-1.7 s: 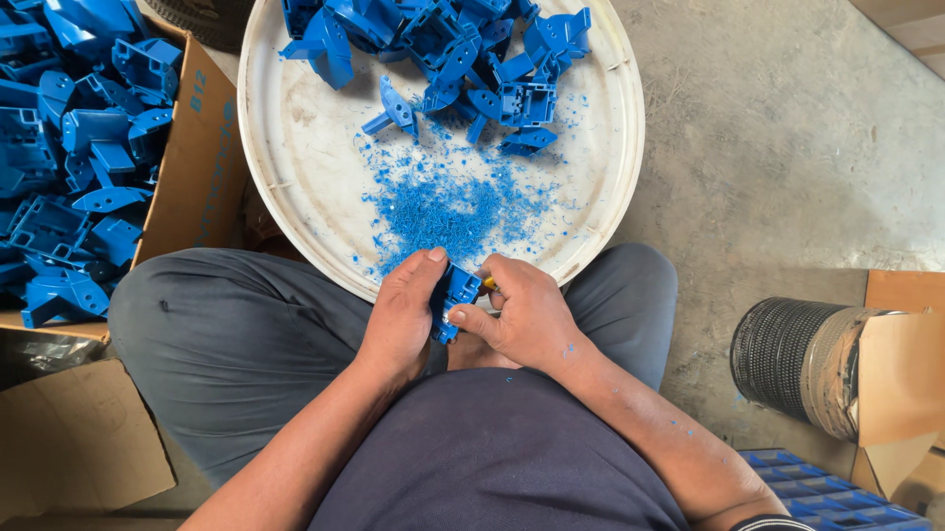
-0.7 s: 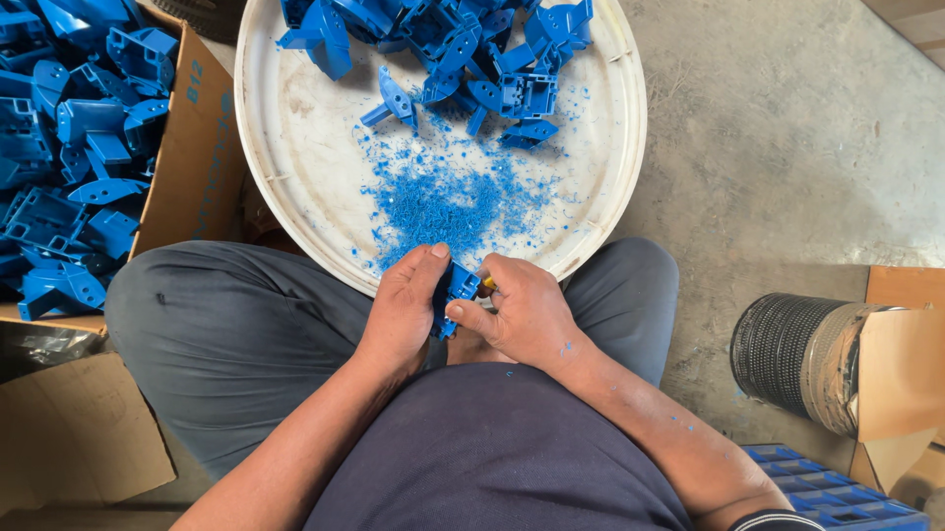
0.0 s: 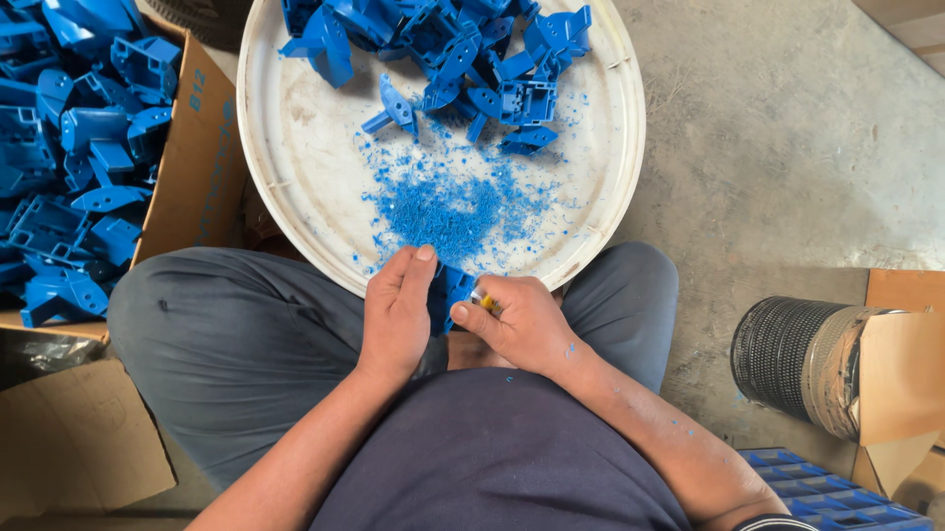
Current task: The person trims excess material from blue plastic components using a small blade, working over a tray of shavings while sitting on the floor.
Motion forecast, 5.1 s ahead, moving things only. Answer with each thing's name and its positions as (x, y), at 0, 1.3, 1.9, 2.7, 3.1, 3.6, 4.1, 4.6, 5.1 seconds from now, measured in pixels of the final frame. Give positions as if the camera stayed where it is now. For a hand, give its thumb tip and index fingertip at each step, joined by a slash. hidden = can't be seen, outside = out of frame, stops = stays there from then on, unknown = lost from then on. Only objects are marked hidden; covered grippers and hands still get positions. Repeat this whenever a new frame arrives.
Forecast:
left hand: (425, 251)/(431, 287) (433, 255)/(434, 287) (426, 254)/(429, 290) (431, 257)/(434, 289) (428, 258)/(427, 285) (431, 283)/(434, 275) (433, 282)/(436, 276) (427, 263)/(439, 270) (429, 257)/(436, 284)
right hand: (454, 313)/(487, 312) (445, 315)/(485, 300) (442, 315)/(485, 286) (445, 315)/(485, 299) (446, 312)/(478, 297) (441, 312)/(478, 303) (444, 307)/(486, 310) (448, 316)/(482, 290) (435, 355)/(474, 294)

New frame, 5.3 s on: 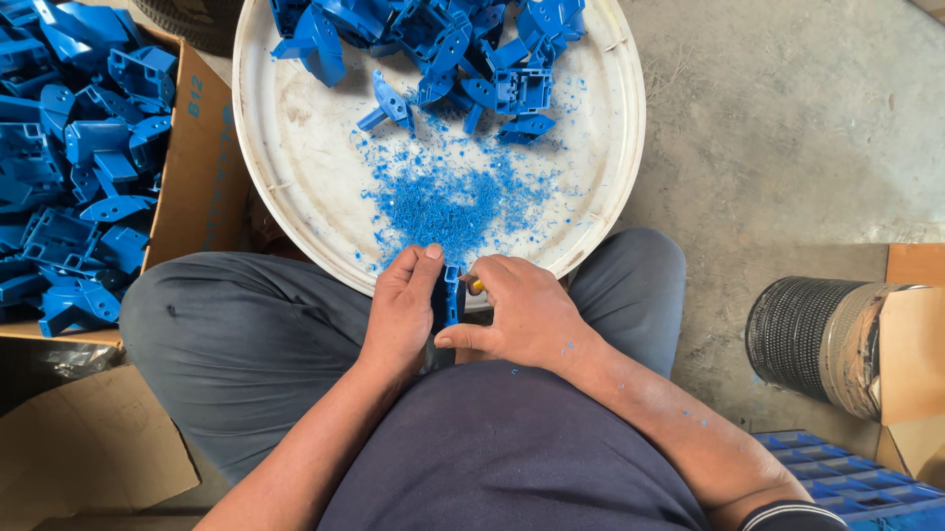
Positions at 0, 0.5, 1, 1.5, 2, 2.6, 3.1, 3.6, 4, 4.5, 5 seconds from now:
blue plastic component: (450, 295) (449, 296) (448, 294) (446, 293) (449, 295) (448, 291) (444, 290) (440, 284) (428, 276) (438, 276) (436, 268)
left hand: (432, 250)/(439, 278) (437, 249)/(440, 278) (434, 248)/(439, 276) (430, 244)/(436, 276) (434, 246)/(439, 278) (431, 242)/(439, 272) (425, 238)/(429, 271) (416, 235)/(426, 264) (392, 243)/(403, 250) (400, 250)/(407, 251) (399, 240)/(412, 241)
right hand: (439, 344)/(475, 284) (439, 354)/(473, 288) (441, 340)/(478, 298) (439, 349)/(470, 290) (438, 348)/(479, 302) (440, 341)/(474, 291) (435, 340)/(479, 302) (437, 335)/(484, 307) (444, 318)/(487, 306) (448, 304)/(482, 302) (470, 286)/(482, 294)

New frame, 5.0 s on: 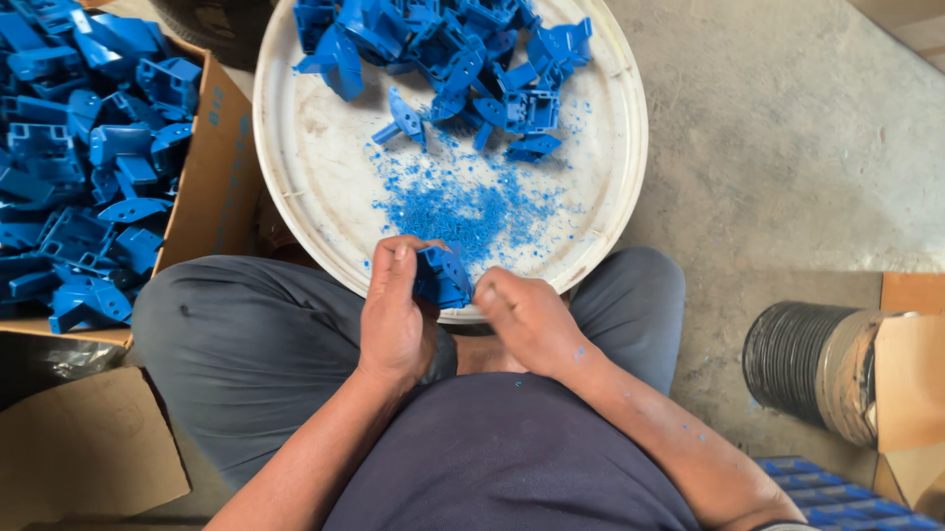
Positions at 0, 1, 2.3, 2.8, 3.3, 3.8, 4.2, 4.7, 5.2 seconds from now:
blue plastic component: (442, 277) (441, 284) (447, 284) (450, 290) (451, 290) (452, 295) (454, 298) (455, 298) (461, 315)
yellow-handled knife: (482, 303) (470, 305) (482, 286) (482, 290) (488, 285) (480, 293) (485, 310) (489, 315) (509, 283)
left hand: (407, 248)/(420, 250) (418, 243)/(427, 256) (418, 242)/(421, 264) (427, 243)/(428, 267) (428, 242)/(427, 269) (438, 243)/(432, 269) (442, 246)/(436, 272) (440, 249)/(437, 270) (466, 272)/(471, 280)
right hand: (475, 295)/(485, 304) (469, 305)/(484, 306) (450, 320)/(477, 289) (450, 316)/(473, 285) (452, 320)/(474, 284) (447, 336)/(474, 287) (451, 340)/(489, 312) (452, 349)/(492, 319) (477, 311)/(489, 290)

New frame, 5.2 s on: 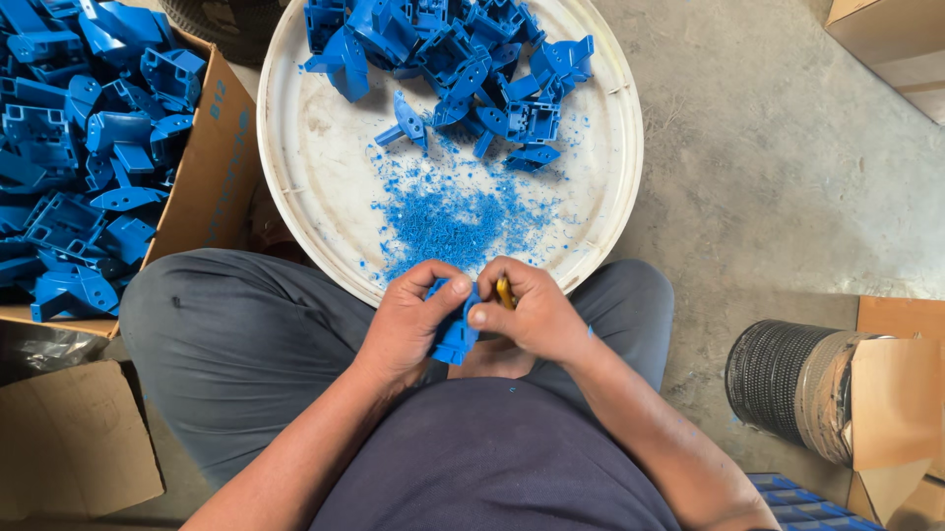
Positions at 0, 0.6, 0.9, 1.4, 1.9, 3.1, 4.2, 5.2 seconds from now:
blue plastic component: (455, 322) (423, 285) (421, 267) (458, 303) (467, 280) (430, 198) (420, 198) (417, 203)
yellow-handled knife: (503, 291) (535, 238) (520, 252) (501, 292) (518, 274) (428, 242) (434, 236) (442, 230)
left hand: (462, 279)/(466, 287) (401, 240)/(408, 250) (425, 234)/(418, 241) (423, 279)/(449, 290) (457, 252)/(463, 263) (419, 167)/(415, 163) (407, 162)/(402, 165) (399, 169)/(394, 163)
right hand: (471, 318)/(483, 297) (519, 244)/(510, 215) (493, 259)/(488, 230) (479, 298)/(473, 290) (500, 288)/(502, 258) (439, 254)/(418, 256) (440, 259)/(430, 247) (450, 253)/(440, 240)

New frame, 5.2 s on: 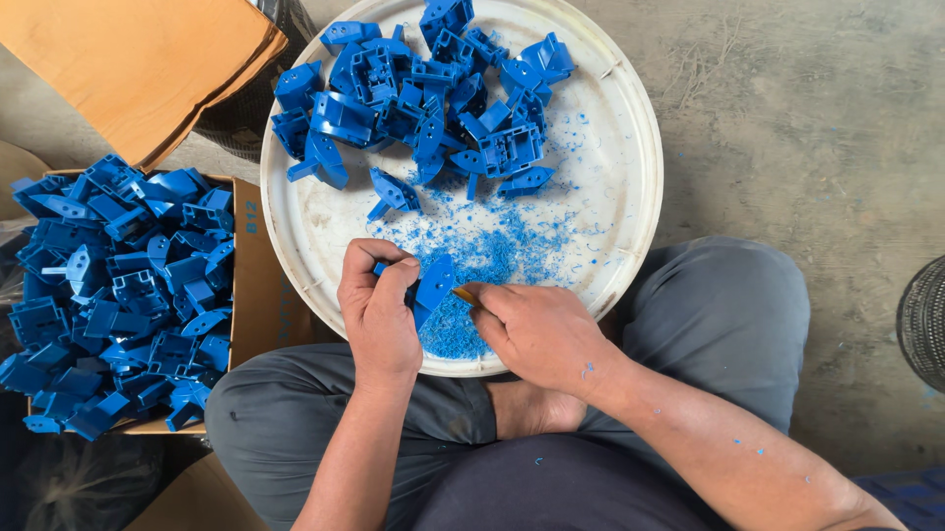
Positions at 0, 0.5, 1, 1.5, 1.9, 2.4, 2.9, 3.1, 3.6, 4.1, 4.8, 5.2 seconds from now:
yellow-handled knife: (467, 295) (467, 300) (471, 304) (479, 285) (466, 307) (460, 322) (467, 313) (462, 322) (468, 313) (470, 326) (505, 297) (526, 237)
left hand: (406, 265)/(399, 264) (413, 266)/(404, 265) (402, 266)/(394, 266) (426, 266)/(419, 247) (420, 258)/(410, 269) (425, 267)/(417, 271) (425, 267)/(415, 273) (421, 269)/(411, 275) (424, 270)/(414, 276) (420, 272)/(410, 278) (415, 269)/(408, 275) (450, 283)/(443, 282)
right hand: (476, 315)/(471, 301) (473, 324)/(466, 304) (475, 328)/(472, 312) (488, 301)/(479, 297) (476, 326)/(484, 318) (467, 341)/(460, 335) (475, 336)/(484, 331) (469, 340)/(482, 343) (475, 334)/(481, 324) (473, 346)/(471, 335) (501, 315)/(512, 313) (524, 256)/(521, 232)

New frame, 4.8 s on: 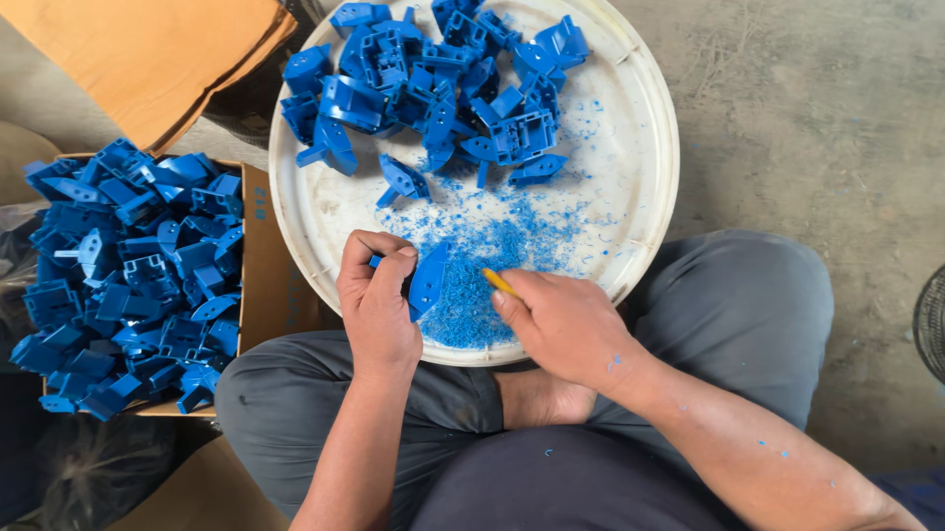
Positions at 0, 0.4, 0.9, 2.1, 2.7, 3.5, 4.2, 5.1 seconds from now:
blue plastic component: (424, 277) (438, 265) (453, 274) (425, 313) (421, 307) (421, 307) (416, 305) (419, 322)
yellow-handled knife: (499, 282) (519, 219) (499, 262) (465, 316) (456, 312) (458, 305) (461, 292) (465, 309)
left hand: (406, 254)/(398, 260) (441, 268)/(435, 266) (424, 266)/(440, 249) (447, 356)/(450, 291) (457, 344)/(445, 284) (468, 327)/(438, 282) (463, 321)/(429, 273) (458, 339)/(432, 286)
right hand: (496, 300)/(506, 298) (518, 238)/(514, 214) (486, 289)/(496, 291) (472, 328)/(474, 307) (465, 327)/(468, 300) (468, 318)/(464, 294) (473, 304)/(466, 288) (466, 321)/(469, 302)

